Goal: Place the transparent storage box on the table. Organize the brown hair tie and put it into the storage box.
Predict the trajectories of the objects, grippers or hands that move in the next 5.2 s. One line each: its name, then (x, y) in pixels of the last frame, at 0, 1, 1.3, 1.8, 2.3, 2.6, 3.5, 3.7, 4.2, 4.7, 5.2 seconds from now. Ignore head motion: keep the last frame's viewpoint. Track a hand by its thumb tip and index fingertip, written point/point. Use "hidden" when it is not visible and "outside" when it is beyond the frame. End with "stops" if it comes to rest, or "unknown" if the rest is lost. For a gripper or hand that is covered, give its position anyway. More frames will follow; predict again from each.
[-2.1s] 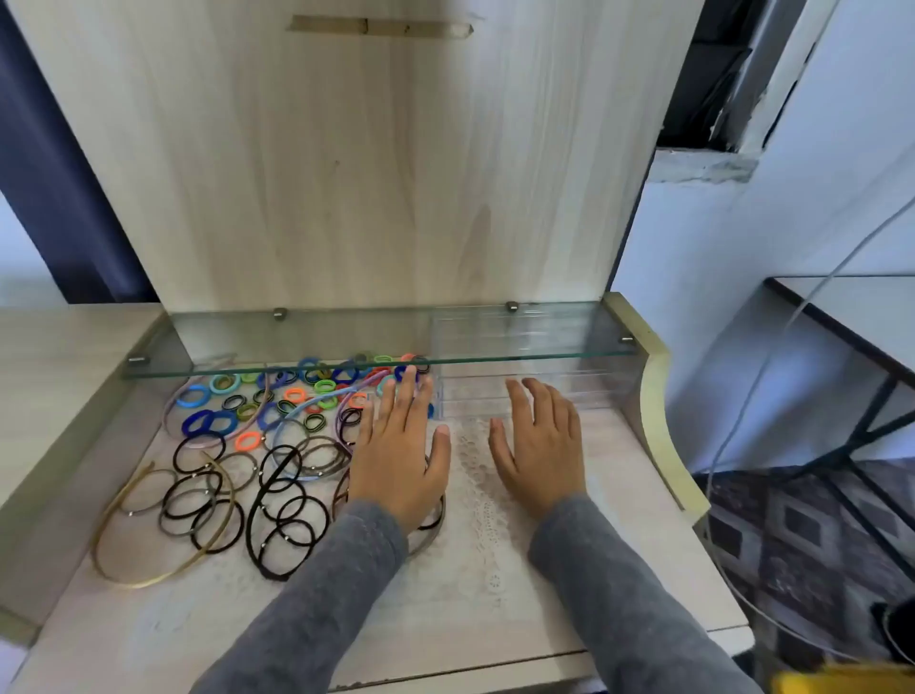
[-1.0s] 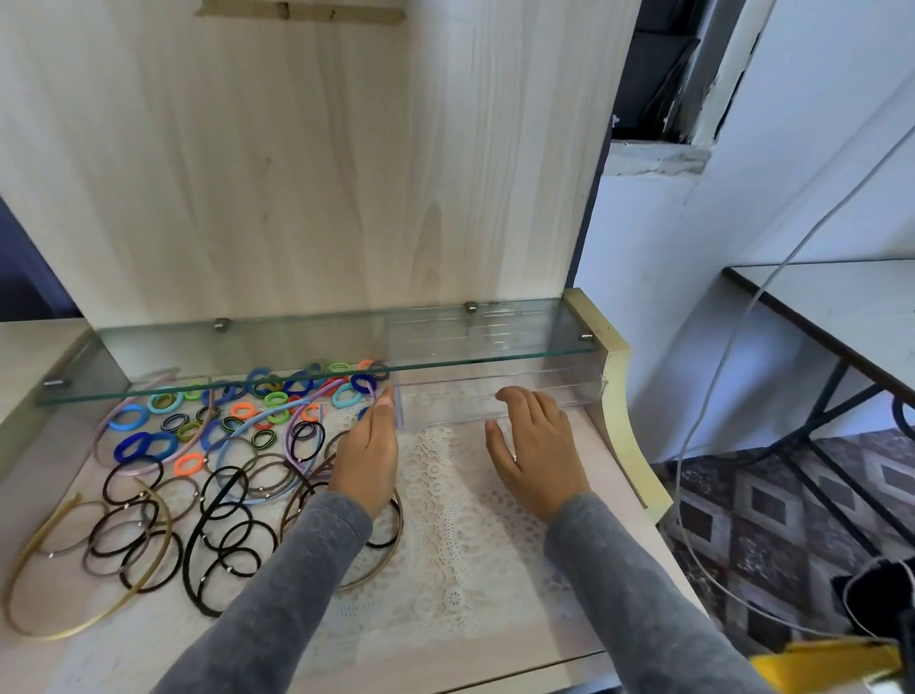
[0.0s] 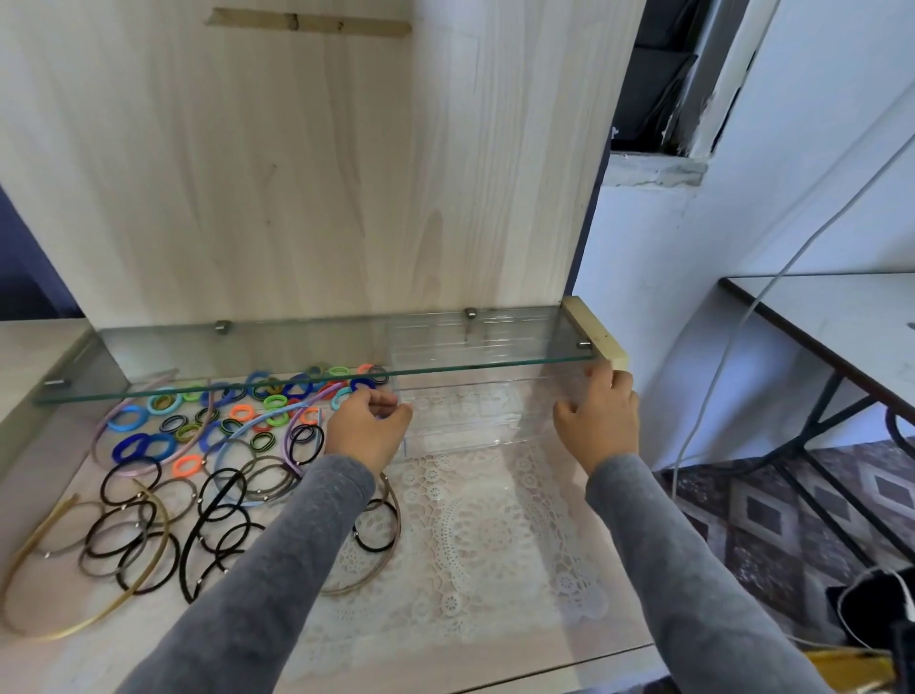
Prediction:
transparent storage box: (493, 415) (500, 454) (503, 466) (502, 472) (502, 477) (505, 478) (504, 470) stops
black headband: (224, 541) (224, 541) (224, 541) (224, 541) (224, 541) (224, 541) (224, 541) (236, 552) (230, 559) (230, 549) (187, 483)
light brown headband: (340, 535) (340, 535) (340, 535) (340, 535) (340, 535) (340, 535) (340, 535) (340, 535) (328, 529) (329, 524) (296, 472)
left hand: (408, 402)/(398, 400) (407, 440)/(398, 439) (408, 451)/(400, 451) (405, 465)/(397, 464) (403, 462)/(399, 449) (405, 459)/(404, 445) (303, 512)/(313, 499) (265, 553)/(277, 539) (252, 611)/(247, 601) (264, 608)/(252, 603) (203, 487)/(204, 499)
right hand: (573, 405)/(591, 375) (597, 443)/(612, 413) (598, 455)/(615, 425) (585, 467)/(602, 441) (576, 456)/(597, 431) (580, 454)/(601, 432) (346, 509)/(336, 481) (327, 538)/(318, 517) (314, 568)/(321, 560) (312, 593)/(319, 583) (309, 486)/(309, 494)

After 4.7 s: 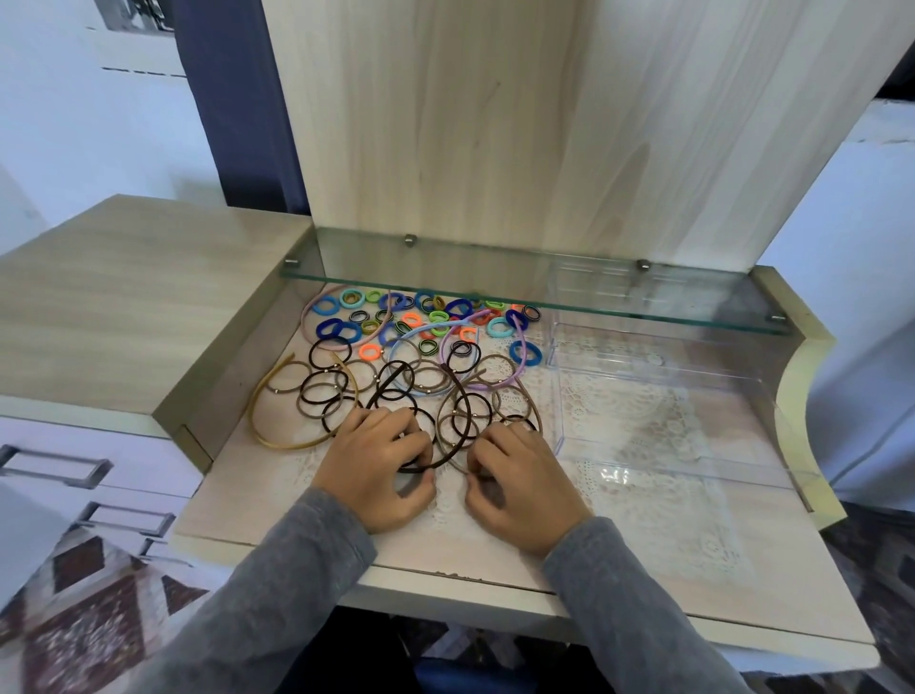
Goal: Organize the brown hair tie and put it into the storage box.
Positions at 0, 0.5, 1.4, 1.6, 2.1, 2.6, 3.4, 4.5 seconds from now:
black headband: (420, 418) (406, 347) (390, 317) (394, 312) (396, 316) (361, 315) (239, 314) (223, 293)
light brown headband: (489, 426) (478, 370) (465, 316) (438, 322) (416, 327) (381, 324) (271, 320) (257, 297)
golden yellow headband: (303, 402) (303, 402) (303, 402) (303, 402) (303, 402) (303, 402) (313, 406) (318, 363)
left hand: (431, 476)/(422, 470) (406, 363)/(406, 373) (393, 292)/(411, 288) (401, 293)/(418, 285) (408, 298)/(423, 292) (370, 288)/(388, 283) (272, 287)/(283, 271) (246, 265)/(255, 247)
right hand: (469, 477)/(475, 472) (489, 385)/(489, 391) (471, 297)/(459, 274) (438, 300)/(433, 277) (410, 301)/(411, 287) (437, 291)/(421, 289) (366, 392)/(349, 396) (347, 354)/(345, 358)

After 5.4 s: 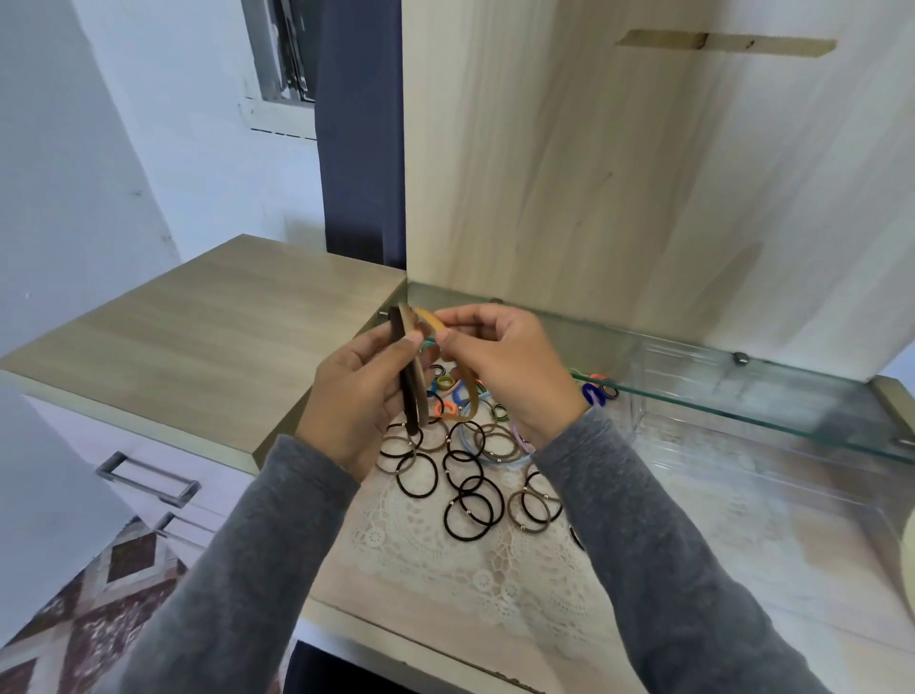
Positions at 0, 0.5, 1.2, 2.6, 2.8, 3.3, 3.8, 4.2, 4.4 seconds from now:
black headband: (403, 369) (418, 376) (441, 388) (696, 439) (730, 473) (737, 507) (729, 521) (728, 526) (733, 527)
light brown headband: (416, 366) (433, 372) (453, 385) (703, 442) (733, 476) (742, 511) (737, 526) stops
golden yellow headband: (452, 358) (451, 370) (468, 384) (784, 453) (810, 486) (818, 519) (806, 533) (795, 539) (800, 541)
left hand: (418, 338)/(425, 321) (426, 339)/(444, 334) (427, 343)/(455, 346) (638, 404)/(656, 409) (658, 426)/(678, 421) (705, 461)/(700, 447) (706, 469)/(709, 452) (703, 473)/(704, 462) (700, 464)/(704, 457)
right hand: (438, 333)/(430, 321) (436, 341)/(440, 320) (435, 354)/(457, 326) (791, 423)/(799, 413) (822, 478)/(829, 470) (812, 524)/(824, 508) (800, 542)/(804, 530) (796, 535)/(799, 513) (788, 532)/(797, 520)

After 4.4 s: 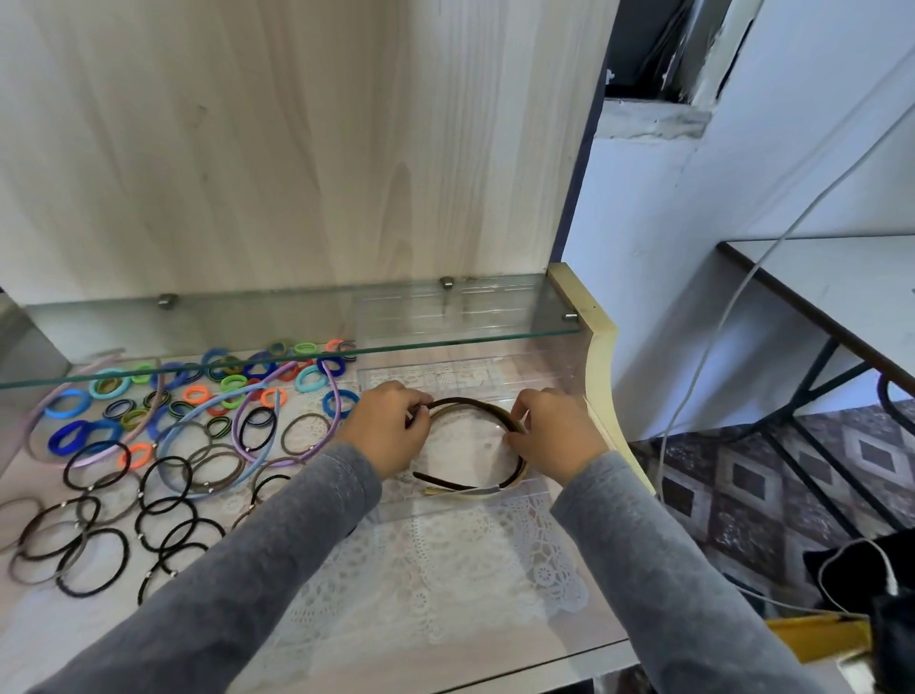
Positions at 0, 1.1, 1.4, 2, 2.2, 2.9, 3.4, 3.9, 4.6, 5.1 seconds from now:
black headband: (467, 444) (467, 433) (468, 442) (466, 447) (466, 448) (470, 449) (469, 450) (504, 442) (531, 438) (530, 441)
light brown headband: (470, 448) (469, 448) (470, 450) (469, 451) (469, 453) (471, 452) (470, 452) (505, 445) (533, 439) (530, 444)
golden yellow headband: (473, 451) (472, 452) (473, 454) (471, 454) (470, 455) (472, 455) (471, 455) (507, 448) (534, 442) (532, 446)
left hand: (424, 399)/(433, 389) (428, 415)/(438, 408) (426, 422)/(436, 412) (420, 426)/(431, 413) (419, 427)/(436, 412) (464, 478)/(439, 401) (471, 464)/(444, 414) (470, 461)/(436, 403) (442, 426)/(441, 387) (255, 476)/(270, 448)
right hand: (507, 427)/(514, 413) (513, 416)/(522, 403) (523, 429)/(521, 409) (518, 427)/(512, 418) (523, 422)/(511, 412) (523, 430)/(509, 416) (488, 424)/(477, 414) (534, 415)/(524, 402) (482, 421)/(477, 405) (297, 484)/(283, 454)

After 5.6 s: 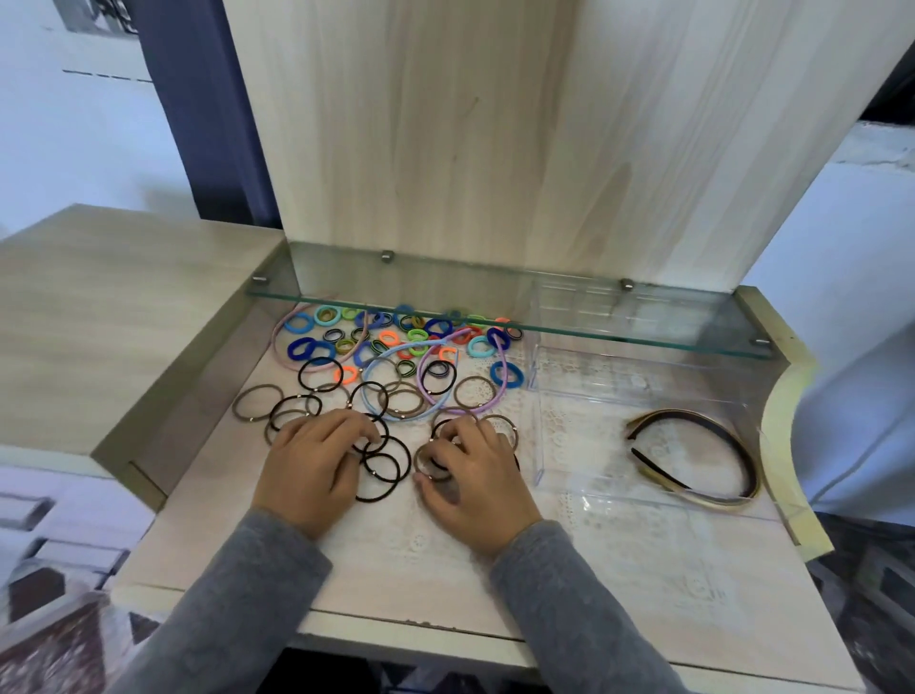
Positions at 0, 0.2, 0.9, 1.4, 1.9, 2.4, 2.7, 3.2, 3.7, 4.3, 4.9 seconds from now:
bunch of dark brown hair ties: (380, 468) (380, 468) (403, 434) (402, 441) (401, 458) (407, 457) (405, 451) (399, 450) (400, 453) stops
left hand: (344, 456)/(374, 438) (333, 464)/(364, 457) (378, 450)/(390, 430) (378, 460)/(383, 452) (372, 467)/(383, 460) (387, 463)/(399, 460) (387, 464)/(400, 457) (337, 464)/(355, 440) (319, 439)/(338, 438) (331, 416)/(338, 414) (339, 430)/(343, 424)
right hand: (418, 471)/(428, 460) (434, 483)/(431, 461) (446, 451)/(449, 440) (452, 453)/(453, 443) (455, 428)/(448, 426) (463, 432)/(449, 419) (460, 434)/(449, 418) (428, 444)/(424, 422) (412, 461)/(408, 438) (453, 437)/(459, 429) (466, 437)/(461, 428)

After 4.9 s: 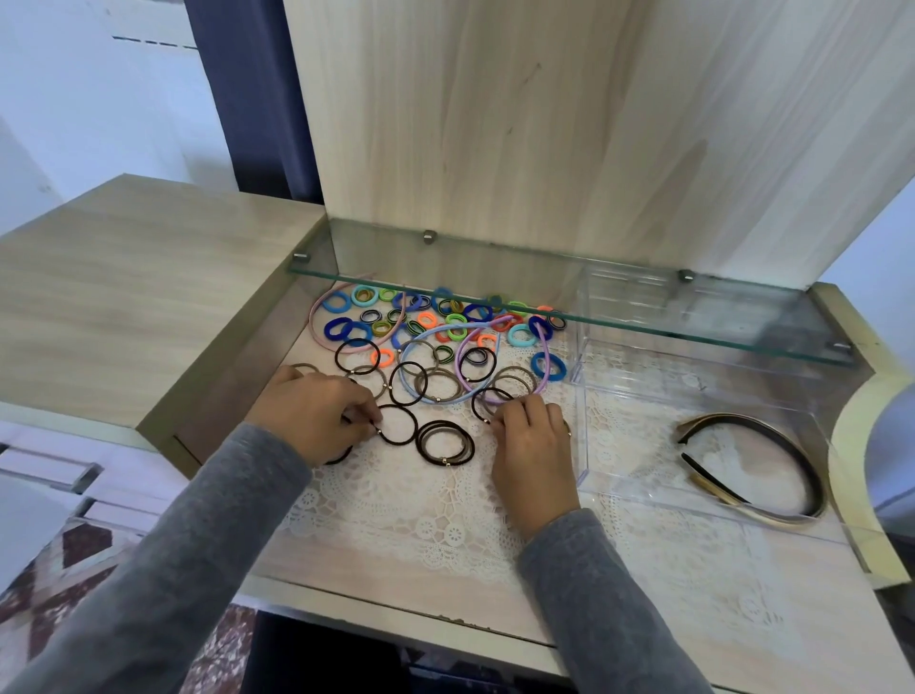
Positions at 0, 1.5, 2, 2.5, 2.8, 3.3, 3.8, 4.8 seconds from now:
bunch of dark brown hair ties: (445, 444) (444, 441) (445, 443) (434, 452) (436, 451) (470, 388) (450, 399) (452, 406)
left hand: (376, 414)/(380, 408) (393, 419)/(388, 383) (392, 423)/(387, 378) (389, 419)/(386, 377) (386, 426)/(394, 389) (436, 399)/(443, 390) (435, 389)/(462, 390) (437, 394)/(464, 388)
right hand: (505, 430)/(500, 420) (476, 453)/(460, 445) (462, 473)/(458, 438) (453, 475)/(455, 462) (451, 465)/(452, 458) (473, 404)/(474, 408) (454, 422)/(454, 418) (456, 420)/(454, 412)

